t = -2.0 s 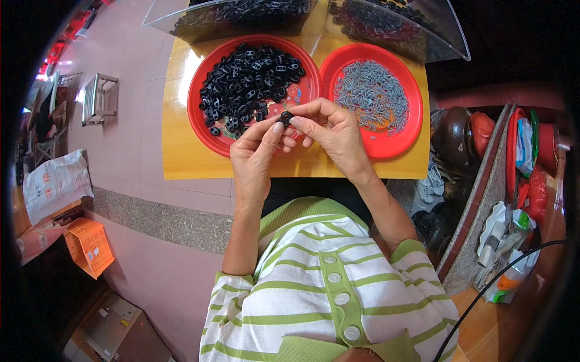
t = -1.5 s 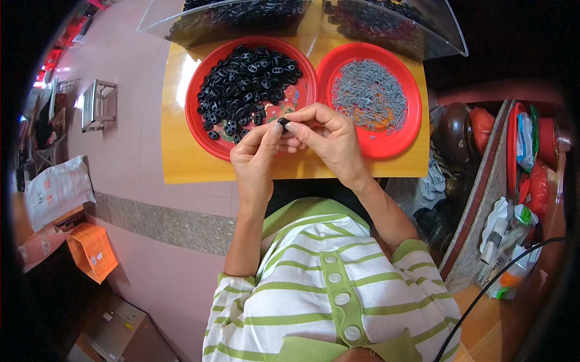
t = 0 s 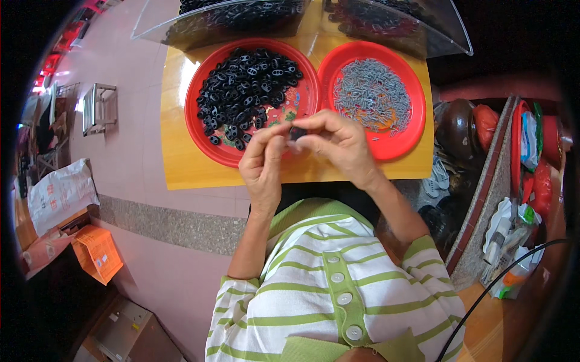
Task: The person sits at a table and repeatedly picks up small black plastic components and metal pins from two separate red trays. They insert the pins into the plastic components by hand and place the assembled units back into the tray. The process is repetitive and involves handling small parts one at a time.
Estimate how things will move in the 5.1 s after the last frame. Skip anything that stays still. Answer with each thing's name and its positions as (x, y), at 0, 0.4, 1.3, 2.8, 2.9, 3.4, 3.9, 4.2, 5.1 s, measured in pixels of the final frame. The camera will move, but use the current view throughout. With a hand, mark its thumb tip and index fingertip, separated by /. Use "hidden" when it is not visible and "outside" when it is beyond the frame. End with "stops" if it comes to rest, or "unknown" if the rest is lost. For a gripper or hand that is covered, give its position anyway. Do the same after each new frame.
small black plastic insert: hidden hidden hidden hidden hidden hidden (287, 126) (298, 134) hidden
left hand: (279, 138)/(280, 126) (261, 130)/(259, 122) (259, 125)/(252, 119) (283, 132)/(284, 125) (283, 132)/(284, 124) (281, 133)/(279, 126) (284, 132)/(284, 127) (293, 139)/(297, 128) (360, 128)/(357, 125)
right hand: (308, 135)/(303, 121) (439, 10)/outside (399, 138)/(398, 132) (359, 113)/(361, 111) (365, 108)/(367, 107) (348, 123)/(354, 119) (363, 118)/(366, 116) (366, 120)/(363, 118) (373, 128)/(369, 123)

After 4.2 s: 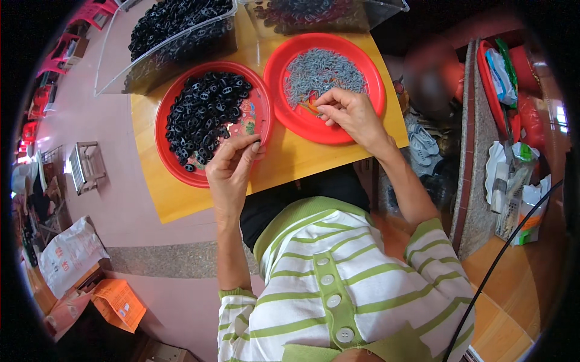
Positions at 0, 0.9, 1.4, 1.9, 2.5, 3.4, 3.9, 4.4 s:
small metal spring pin: (315, 108) (317, 112) (317, 112) (319, 113) (316, 111) (315, 116) (320, 116) (316, 127)
left hand: (255, 147)/(256, 136) (314, 117)/(311, 115) (312, 114)/(315, 119) (312, 114)/(311, 111) (312, 117)/(308, 115) (308, 114)/(311, 120) (308, 116)/(306, 114) (311, 127)/(312, 129)
right hand: (321, 108)/(319, 107) (325, 113)/(321, 109) (326, 115)/(328, 109) (329, 106)/(323, 107) (324, 112)/(319, 111) (322, 120)/(326, 115) (327, 123)/(330, 117) (325, 129)/(327, 124)

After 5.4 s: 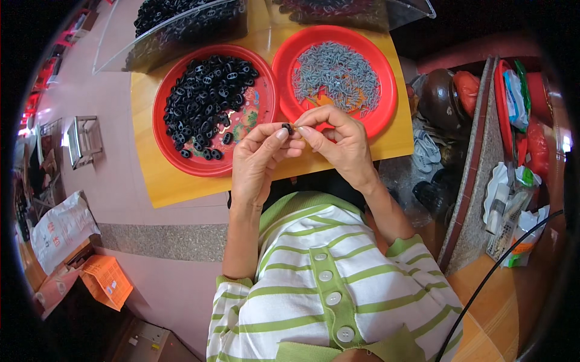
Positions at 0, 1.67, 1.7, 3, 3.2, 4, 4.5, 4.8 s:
small black plastic insert: (286, 129) (237, 168) (237, 167) (238, 127) (241, 127) hidden hidden hidden
small metal spring pin: (295, 127) (244, 166) (244, 166) hidden hidden hidden hidden hidden
black oval plastic shell: hidden (227, 140) (227, 140) (248, 119) (246, 121) (243, 129) (250, 127) (263, 136)
left hand: (280, 132)/(286, 126) (233, 172)/(236, 168) unknown
right hand: (305, 130)/(305, 124) (234, 139)/(228, 131) (235, 139)/(229, 131) (259, 123)/(255, 111) (257, 124)/(253, 113) (249, 143)/(243, 119) (256, 140)/(251, 122) (266, 148)/(269, 133)

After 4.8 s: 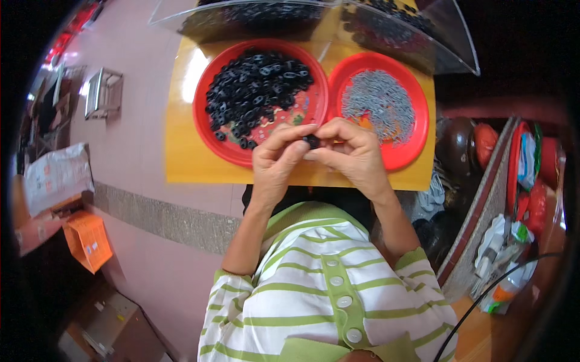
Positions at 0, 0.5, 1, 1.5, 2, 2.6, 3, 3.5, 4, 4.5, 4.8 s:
black oval plastic shell: (311, 141) (323, 143) hidden hidden hidden hidden hidden hidden hidden hidden hidden
small black plastic insert: hidden hidden (287, 142) (289, 142) (308, 149) (327, 164) (315, 154) (317, 148) (312, 147) (309, 147) (307, 142)
small metal spring pin: hidden hidden hidden hidden hidden hidden hidden (329, 141) (318, 146) (315, 146) (313, 144)
left hand: (304, 144)/(310, 128) (315, 143)/(320, 132) (282, 145)/(281, 135) (284, 145)/(280, 138) (304, 154)/(299, 147) (319, 168)/(321, 161) (310, 155)/(315, 153) (309, 151)/(314, 146) (305, 149)/(311, 144) stops
right hand: (312, 153)/(318, 140) (320, 150)/(322, 140) (433, 17)/(441, 3) (372, 131)/(374, 127) (354, 128)/(359, 125) (351, 126)/(356, 121) (356, 123)/(359, 123) (343, 145)/(338, 136) (327, 146)/(321, 139) (324, 147)/(320, 142) (321, 147)/(316, 141)

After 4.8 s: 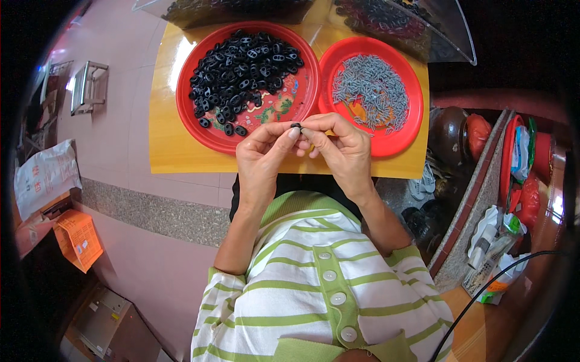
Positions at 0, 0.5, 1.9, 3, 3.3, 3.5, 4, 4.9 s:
small black plastic insert: (295, 127) (278, 138) (264, 129) hidden hidden hidden hidden hidden
small metal spring pin: (302, 129) (287, 138) hidden hidden hidden hidden hidden hidden
black oval plastic shell: hidden (257, 99) (276, 93) (267, 110) (267, 112) (274, 102) (281, 97) (274, 113)
small black plastic insert: hidden hidden hidden hidden hidden hidden (256, 100) (260, 120)
left hand: (292, 132)/(296, 127) (275, 141)/(277, 137) (258, 131)/(260, 128) (258, 117)/(259, 111) (257, 117)/(257, 114) (255, 116)/(255, 113) (243, 111)/(247, 101) (261, 125)/(263, 119)
right hand: (310, 132)/(305, 126) (273, 102)/(274, 95) (285, 95)/(280, 86) (276, 109)/(271, 99) (275, 113)/(268, 101) (282, 105)/(274, 93) (290, 100)/(285, 85) (285, 118)/(277, 103)

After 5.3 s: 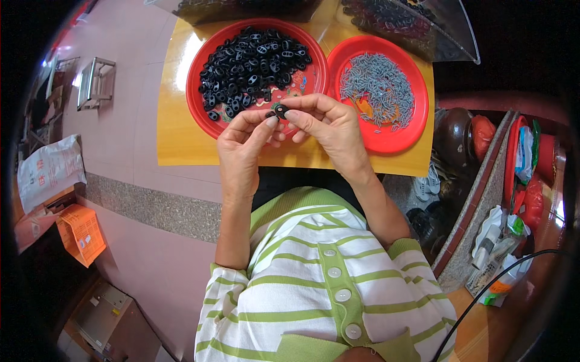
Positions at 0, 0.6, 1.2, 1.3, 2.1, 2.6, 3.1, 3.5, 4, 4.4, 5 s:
black oval plastic shell: (280, 110) (283, 115) (285, 115) (291, 117) (307, 158) hidden hidden hidden hidden hidden hidden
left hand: (271, 120)/(273, 114) (275, 122)/(281, 116) (268, 116)/(274, 106) (276, 122)/(278, 104) (296, 163)/(298, 151) (243, 178)/(247, 175) (268, 172)/(263, 166) (297, 184)/(300, 176) (342, 162)/(344, 151) (337, 159)/(338, 151) (333, 162)/(333, 153)
right hand: (294, 114)/(285, 102) (294, 120)/(289, 112) (289, 131)/(292, 107) (295, 132)/(295, 111) (309, 165)/(305, 153) (453, 22)/(460, 8) (336, 97)/(335, 89) (376, 119)/(377, 116) (365, 114)/(369, 113) (370, 113)/(372, 109) (366, 113)/(366, 110)

